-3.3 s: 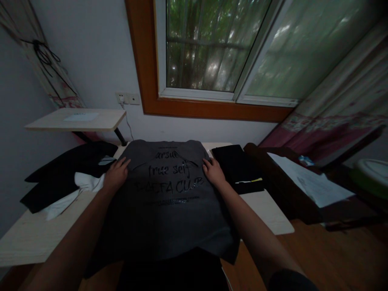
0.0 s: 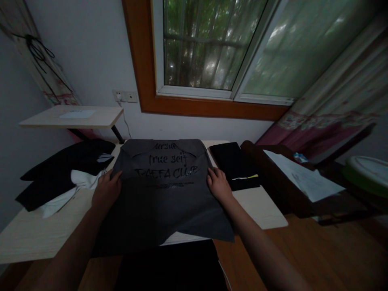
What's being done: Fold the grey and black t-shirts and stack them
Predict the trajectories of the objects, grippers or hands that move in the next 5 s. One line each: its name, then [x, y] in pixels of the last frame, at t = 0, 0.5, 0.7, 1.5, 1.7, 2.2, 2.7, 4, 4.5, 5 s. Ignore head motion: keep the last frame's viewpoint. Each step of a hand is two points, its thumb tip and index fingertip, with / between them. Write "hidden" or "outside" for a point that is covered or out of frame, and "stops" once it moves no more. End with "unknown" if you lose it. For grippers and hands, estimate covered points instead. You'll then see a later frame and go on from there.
left hand: [119, 180]/[122, 171] [111, 182]/[111, 174] [111, 182]/[110, 175] [110, 182]/[109, 175] [111, 182]/[110, 177] [146, 173]/[145, 164] [133, 166]/[131, 160] [133, 159]/[131, 153] [134, 155]/[133, 151] [134, 155]/[133, 150]
right hand: [209, 176]/[208, 168] [215, 179]/[214, 171] [215, 187]/[214, 176] [217, 185]/[214, 178] [201, 180]/[199, 173] [174, 179]/[175, 169] [196, 166]/[197, 159] [194, 159]/[198, 155] [193, 155]/[198, 154] [193, 154]/[198, 152]

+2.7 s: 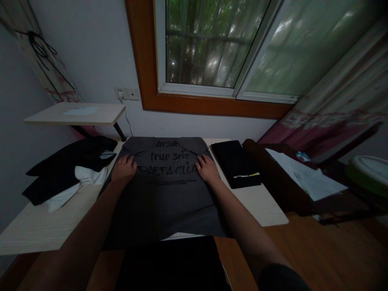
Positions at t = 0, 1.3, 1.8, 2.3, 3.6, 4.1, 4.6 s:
left hand: [135, 163]/[133, 157] [135, 156]/[133, 151] [136, 153]/[135, 148] [136, 152]/[135, 147] [127, 162]/[126, 154] [127, 161]/[125, 154] [132, 173]/[134, 165]
right hand: [197, 164]/[199, 157] [196, 156]/[200, 153] [195, 153]/[199, 151] [194, 151]/[199, 150] [204, 154]/[207, 148] [204, 154]/[207, 149] [209, 170]/[207, 163]

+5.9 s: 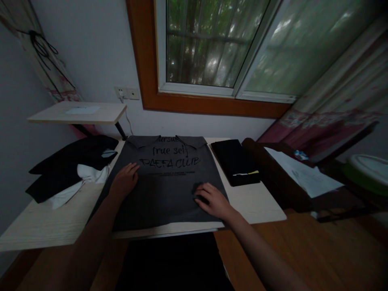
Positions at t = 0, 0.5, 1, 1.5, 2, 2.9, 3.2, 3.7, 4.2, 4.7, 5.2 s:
left hand: [137, 174]/[139, 166] [135, 173]/[138, 166] [126, 171]/[126, 163] [125, 167]/[125, 159] [129, 167]/[129, 162] [140, 157]/[139, 152] [140, 154]/[140, 149] [140, 152]/[140, 147] [139, 153]/[138, 147] [133, 170]/[134, 162] [128, 182]/[131, 174]
right hand: [197, 200]/[194, 195] [205, 189]/[206, 190] [210, 177]/[210, 170] [207, 165]/[208, 159] [209, 162]/[208, 157] [199, 156]/[198, 152] [199, 155]/[199, 150] [198, 152]/[199, 146] [198, 151]/[199, 146] [206, 168]/[204, 162] [206, 178]/[200, 172]

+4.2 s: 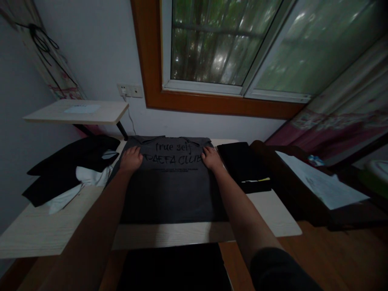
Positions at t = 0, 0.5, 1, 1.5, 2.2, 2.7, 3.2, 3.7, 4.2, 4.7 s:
grey t-shirt with black lettering: [172, 175] [171, 176] [169, 177] [169, 177] [169, 177] [169, 177] [169, 177] [169, 177] [169, 180] [169, 185]
left hand: [140, 155]/[140, 148] [134, 173]/[135, 164] [128, 186]/[132, 177] [129, 187]/[133, 177] [128, 186]/[133, 177] [118, 184]/[122, 175] [114, 184]/[115, 174] [116, 182]/[116, 173] [114, 188]/[112, 181] [110, 197]/[105, 180]
right hand: [203, 153]/[204, 148] [212, 173]/[209, 166] [211, 184]/[205, 177] [166, 197]/[159, 184] [201, 187]/[200, 176] [224, 187]/[222, 178] [225, 188]/[223, 179] [223, 186]/[222, 179] [228, 194]/[226, 184] [229, 196]/[231, 183]

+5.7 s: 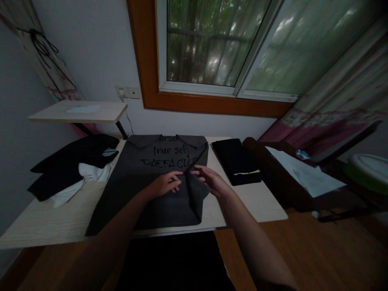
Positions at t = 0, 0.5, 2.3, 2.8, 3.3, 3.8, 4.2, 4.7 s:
grey t-shirt with black lettering: [160, 179] [158, 179] [156, 179] [156, 178] [138, 179] [140, 179] [150, 180] [180, 182]
left hand: [181, 183]/[184, 176] [184, 187]/[187, 175] [175, 190]/[179, 179] [162, 183]/[166, 182] [86, 215]/[90, 211] [113, 184]/[112, 178] [130, 181]/[130, 171] [163, 201]/[167, 184]
right hand: [202, 169]/[195, 168] [205, 164]/[202, 162] unknown

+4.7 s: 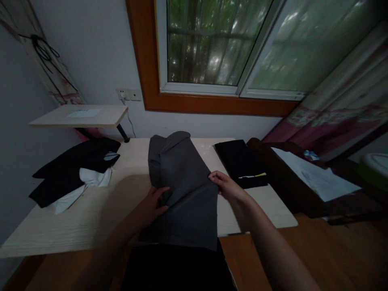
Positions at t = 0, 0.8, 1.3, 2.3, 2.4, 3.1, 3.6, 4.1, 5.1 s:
grey t-shirt with black lettering: [182, 187] [185, 187] [185, 187] [179, 191] [179, 191] [181, 197] stops
left hand: [165, 207]/[169, 189] [162, 195]/[160, 183] [165, 190]/[162, 177] [149, 186]/[150, 183] [153, 179]/[154, 174] [162, 180]/[159, 172] [166, 175]/[165, 172] [161, 172]/[159, 167] [161, 173]/[159, 167]
right hand: [210, 178]/[210, 178] [212, 197]/[207, 186] [207, 178]/[206, 172] [203, 179]/[202, 168] [201, 177]/[200, 164] [203, 179]/[204, 174] [190, 151]/[190, 146] [181, 141]/[179, 138] [177, 142]/[174, 140]

